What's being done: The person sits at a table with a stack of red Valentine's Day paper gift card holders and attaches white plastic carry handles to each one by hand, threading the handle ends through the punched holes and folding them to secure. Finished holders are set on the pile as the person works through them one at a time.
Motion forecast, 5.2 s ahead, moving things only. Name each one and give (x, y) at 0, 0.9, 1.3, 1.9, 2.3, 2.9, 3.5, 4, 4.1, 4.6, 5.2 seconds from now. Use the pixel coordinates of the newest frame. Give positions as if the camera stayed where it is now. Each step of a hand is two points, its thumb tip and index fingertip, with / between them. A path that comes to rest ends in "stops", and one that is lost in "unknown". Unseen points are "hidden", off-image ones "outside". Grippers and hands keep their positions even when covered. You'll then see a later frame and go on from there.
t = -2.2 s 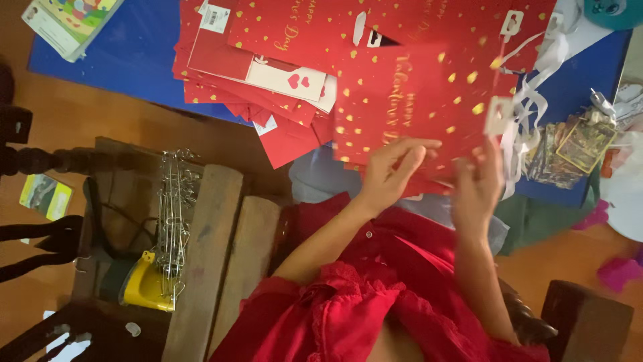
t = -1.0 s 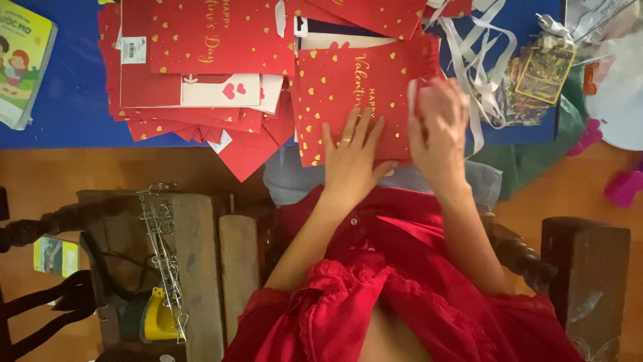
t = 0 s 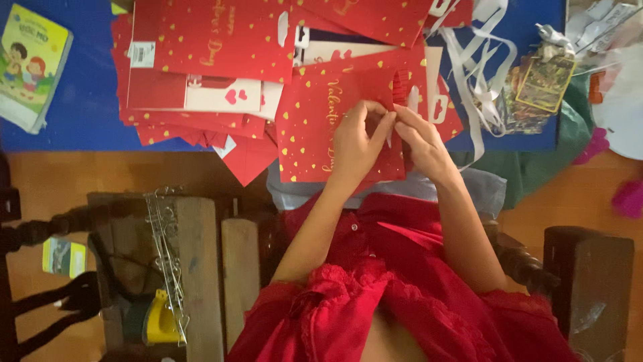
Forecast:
red Valentine's Day paper gift bag: (344, 127) (350, 136) (351, 133) (352, 140) stops
white ribbon handle: (389, 136) (381, 146) (386, 136) (382, 149) (382, 153) (381, 155) (382, 152) (382, 149) (382, 149) (381, 148) (375, 142)
left hand: (390, 116)/(380, 116) (373, 132)/(371, 135) (384, 133)/(375, 126) (374, 134)/(371, 133) (373, 135)/(375, 135) (393, 144)/(385, 121) (378, 133)/(380, 127) (387, 137)/(384, 130) (382, 135)/(379, 132) (383, 133)/(382, 128) (383, 133)/(380, 123)
right hand: (401, 128)/(392, 112) (401, 125)/(402, 130) (402, 123)/(396, 112) (401, 133)/(398, 127) (393, 141)/(393, 136) (400, 136)/(399, 131) (402, 132)/(400, 125) (405, 132)/(403, 122) (403, 133)/(400, 123) stops

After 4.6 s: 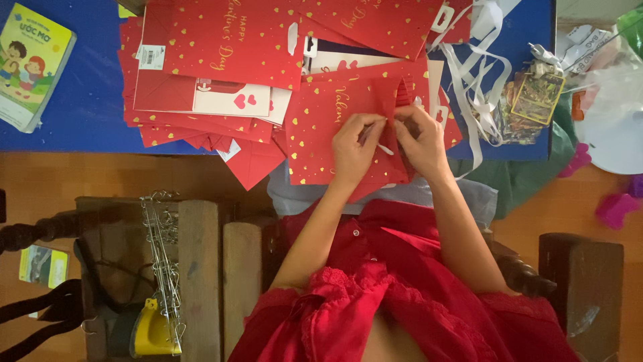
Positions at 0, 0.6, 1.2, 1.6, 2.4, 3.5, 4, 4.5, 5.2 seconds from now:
white ribbon handle: (377, 139) (372, 131) (368, 134) (363, 133) (365, 134) hidden (380, 152) (383, 152) (387, 152)
left hand: (379, 122)/(378, 117) (379, 122)/(377, 112) (379, 123)/(370, 102) (376, 121)/(376, 114) (380, 122)/(381, 113) (390, 153)/(386, 145) (388, 156)/(378, 147) (389, 151)/(370, 156) (382, 150)/(372, 153)
right hand: (397, 123)/(396, 116) (395, 120)/(393, 114) (400, 121)/(398, 115) (396, 122)/(395, 116) (395, 120)/(394, 116) (398, 119)/(397, 111) (398, 134)/(395, 122) (392, 164)/(390, 149) (394, 150)/(390, 141)

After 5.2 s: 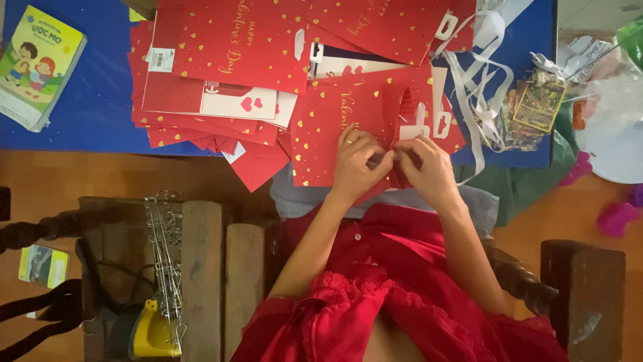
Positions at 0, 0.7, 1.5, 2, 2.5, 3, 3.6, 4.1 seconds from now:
white ribbon handle: (396, 155) (406, 148) (406, 145) (402, 150) (399, 149) (401, 151) (405, 150) (406, 150)
right hand: (403, 154)/(399, 144) (413, 144)/(414, 140) (406, 150)/(410, 138) (406, 146)/(408, 140) (399, 151)/(400, 145) (399, 158)/(399, 150) (401, 152)/(403, 146) (405, 153)/(406, 147)

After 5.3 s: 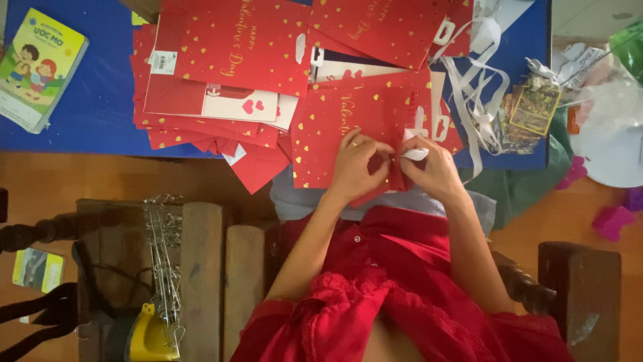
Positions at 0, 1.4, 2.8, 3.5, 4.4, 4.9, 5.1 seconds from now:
red Valentine's Day paper gift bag: (355, 138) (356, 139) (359, 146) (349, 164) (340, 167) stops
white ribbon handle: (414, 154) (420, 161) (387, 171) (387, 171) hidden hidden hidden
left hand: (388, 163)/(390, 152) (391, 165)/(389, 163) (384, 172)/(377, 170) (354, 169)/(351, 170) (400, 149)/(390, 139) (393, 144)/(386, 143) (391, 148)/(387, 145)
right hand: (403, 162)/(404, 153) (406, 158)/(399, 152) (430, 155)/(410, 137) (411, 162)/(410, 152) (400, 170)/(404, 166) (409, 160)/(402, 163) (411, 154)/(404, 154)

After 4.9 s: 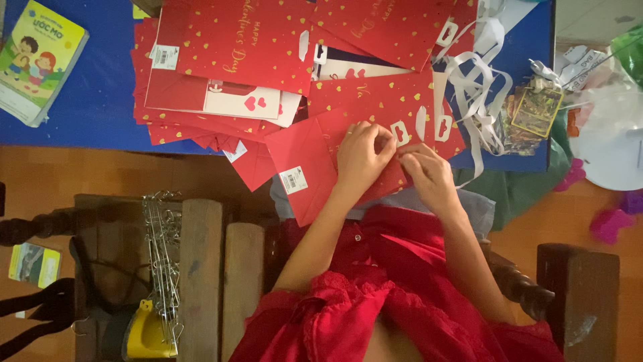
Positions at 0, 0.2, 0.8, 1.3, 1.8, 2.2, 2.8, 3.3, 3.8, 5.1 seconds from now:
white ribbon handle: (382, 141) (381, 140) (376, 136) (377, 138) (377, 142) (382, 155) (388, 152) (381, 148) (379, 165) (363, 150)
left hand: (393, 141)/(386, 140) (391, 145)/(387, 142) (379, 142)/(372, 141) (375, 134)/(372, 133) (376, 135)/(374, 126) (380, 142)/(384, 133) (390, 153)/(399, 145) (394, 148)/(390, 136) (385, 139)/(383, 135) (366, 136)/(363, 130)
right hand: (409, 157)/(402, 160) (411, 152)/(403, 152) (398, 161)/(394, 158) (392, 153)/(386, 139) (393, 150)/(385, 116) (391, 145)/(384, 139) (398, 147)/(393, 132) (409, 135)/(405, 135) (411, 141)/(408, 140) (390, 142)/(388, 138)

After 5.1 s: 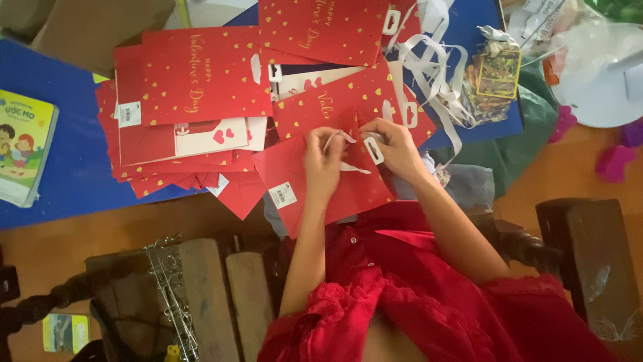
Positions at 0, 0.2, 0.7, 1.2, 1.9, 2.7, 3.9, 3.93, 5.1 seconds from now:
white ribbon handle: (340, 151) (347, 151) (344, 148) (338, 146) (338, 148) (338, 146) (342, 137) (342, 136) (347, 143)
left hand: (339, 137)/(335, 132) (351, 139)/(346, 135) (354, 140)/(345, 130) (351, 140)/(344, 129) (353, 136)/(351, 130) (350, 133)/(347, 131) (395, 177)/(363, 159) (396, 176)/(363, 159) (375, 162)/(362, 154)
right hand: (365, 137)/(363, 133) (365, 140)/(362, 132) (368, 136)/(362, 131) (367, 137)/(362, 130) (366, 136)/(362, 129) (367, 132)/(364, 127) (376, 131)/(370, 116) (376, 130)/(370, 116) (380, 163)/(378, 154)

